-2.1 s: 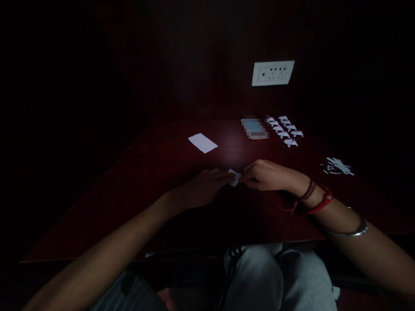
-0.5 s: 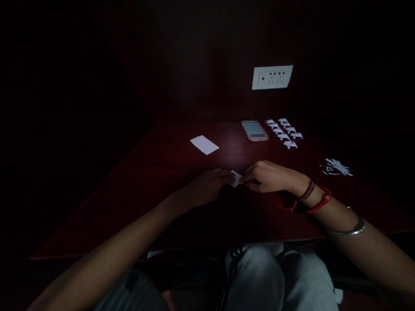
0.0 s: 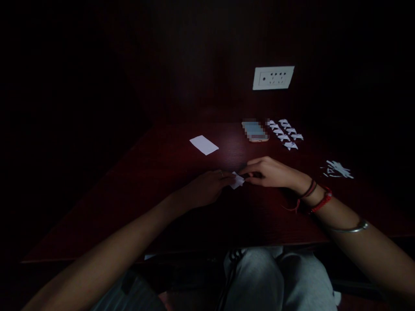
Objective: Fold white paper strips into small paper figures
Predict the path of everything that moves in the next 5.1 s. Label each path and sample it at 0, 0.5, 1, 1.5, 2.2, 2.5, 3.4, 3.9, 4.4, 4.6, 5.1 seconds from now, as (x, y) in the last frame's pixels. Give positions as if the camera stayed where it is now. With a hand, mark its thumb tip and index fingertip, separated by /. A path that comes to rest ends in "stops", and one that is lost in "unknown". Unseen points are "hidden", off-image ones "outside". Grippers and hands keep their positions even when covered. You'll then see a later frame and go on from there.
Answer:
left hand: (223, 187)/(240, 182) (223, 188)/(240, 182) (223, 188)/(242, 181) (221, 188)/(242, 182) (220, 187)/(242, 182) (219, 188)/(243, 182) (219, 188)/(243, 182) (218, 188)/(242, 179) (233, 182)/(236, 170) (232, 186)/(231, 177) (231, 179)/(231, 177)
right hand: (250, 179)/(240, 178) (246, 178)/(243, 182) (245, 176)/(244, 180) (245, 176)/(244, 179) (244, 176)/(242, 180) (243, 176)/(242, 179) (250, 182)/(242, 186) (253, 177)/(245, 180) (242, 181)/(235, 174) (241, 181)/(236, 176) (239, 181)/(234, 172)

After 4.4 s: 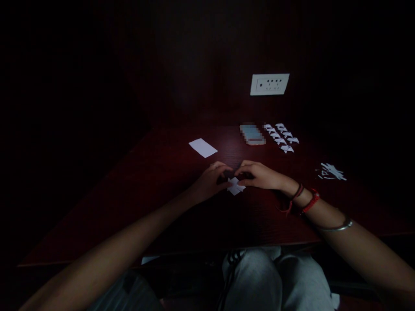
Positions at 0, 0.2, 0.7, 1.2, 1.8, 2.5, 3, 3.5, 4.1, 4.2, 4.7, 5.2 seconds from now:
left hand: (232, 184)/(234, 172) (231, 187)/(230, 179) (230, 181)/(229, 179) (223, 183)/(229, 183) (218, 191)/(234, 190) (216, 195)/(235, 192) (220, 199)/(235, 192) (221, 201)/(236, 195) (223, 202)/(238, 194) (223, 201)/(238, 194) (219, 197)/(239, 193) (218, 196)/(239, 194)
right hand: (240, 183)/(234, 177) (239, 183)/(234, 178) (237, 183)/(232, 174) (240, 189)/(233, 189) (240, 190)/(232, 190) (238, 188)/(234, 191) (241, 186)/(239, 190) (239, 185)/(238, 190) (236, 185)/(237, 189) (236, 185)/(237, 189) (242, 187)/(238, 194) (250, 189)/(240, 196)

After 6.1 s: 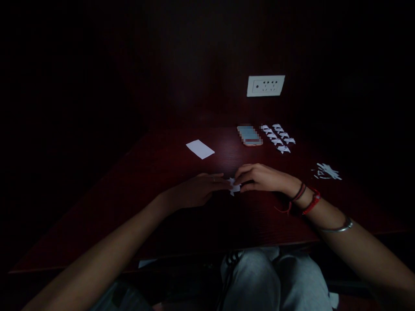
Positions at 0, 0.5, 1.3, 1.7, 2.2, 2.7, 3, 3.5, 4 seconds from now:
right hand: (243, 191)/(233, 187) (235, 184)/(234, 187) (238, 181)/(232, 185) (240, 188)/(226, 191) (245, 185)/(237, 189) (235, 175)/(227, 166) (232, 177)/(227, 170) (234, 180)/(230, 182) (237, 184)/(232, 186)

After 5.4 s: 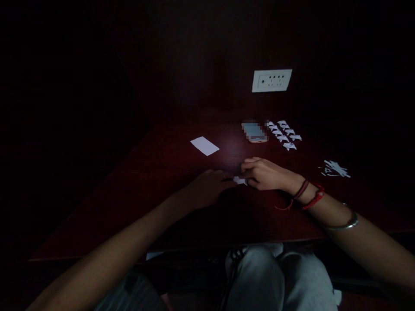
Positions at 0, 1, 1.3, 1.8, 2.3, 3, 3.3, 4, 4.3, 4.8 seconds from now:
small folded white paper figure: (240, 181) (239, 180) (240, 177) (240, 169) (242, 175) (242, 170) (245, 171) (268, 172) (282, 161) (305, 143)
left hand: (222, 189)/(239, 186) (223, 188)/(239, 186) (222, 187)/(239, 184) (212, 174)/(225, 177) (210, 175)/(222, 174) (212, 176)/(225, 175) (212, 175)/(225, 175) (221, 174)/(233, 175) (234, 170)/(245, 169) (273, 151)/(280, 150)
right hand: (247, 181)/(241, 182) (250, 180)/(239, 182) (250, 174)/(239, 169) (244, 176)/(235, 166) (242, 180)/(233, 161) (249, 172)/(236, 168) (248, 176)/(242, 163) (269, 176)/(263, 166) (286, 165)/(278, 158) (309, 146)/(303, 142)

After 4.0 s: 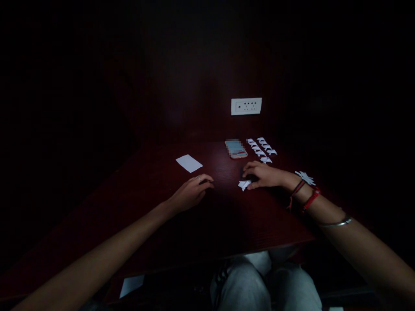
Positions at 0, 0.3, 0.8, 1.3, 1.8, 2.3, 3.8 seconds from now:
small folded white paper figure: (244, 185) (255, 174) (277, 157) (274, 157) stops
left hand: (203, 190)/(215, 189) (215, 185)/(226, 184) (251, 165)/(257, 164) (251, 166)/(256, 165) (225, 168)/(231, 165) (178, 169)/(178, 162) (180, 169)/(180, 160)
right hand: (247, 188)/(242, 180) (260, 177)/(255, 171) (282, 159)/(277, 156) (279, 159)/(273, 156) (267, 154)/(264, 151) (197, 173)/(193, 166) (190, 160)/(191, 159)

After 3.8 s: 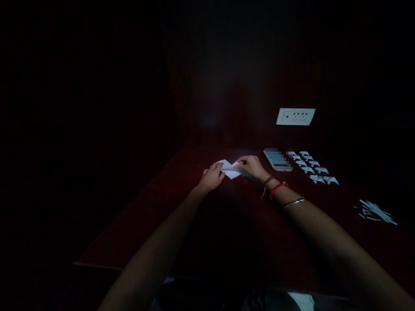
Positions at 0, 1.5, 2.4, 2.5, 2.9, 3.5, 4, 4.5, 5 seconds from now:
white paper strip: (231, 168) (284, 206) (284, 204) (284, 205) (286, 210) stops
left hand: (224, 173)/(224, 164) (260, 203)/(269, 198) (260, 202)/(269, 199) (260, 203)/(269, 198) (258, 202)/(267, 198) (254, 201)/(267, 191) (250, 203)/(268, 196) (253, 203)/(267, 196) (257, 205)/(268, 196)
right hand: (236, 166)/(236, 164) (284, 198)/(280, 186) (280, 193)/(274, 185) (282, 193)/(274, 188) (284, 201)/(273, 201) (285, 201)/(276, 203) stops

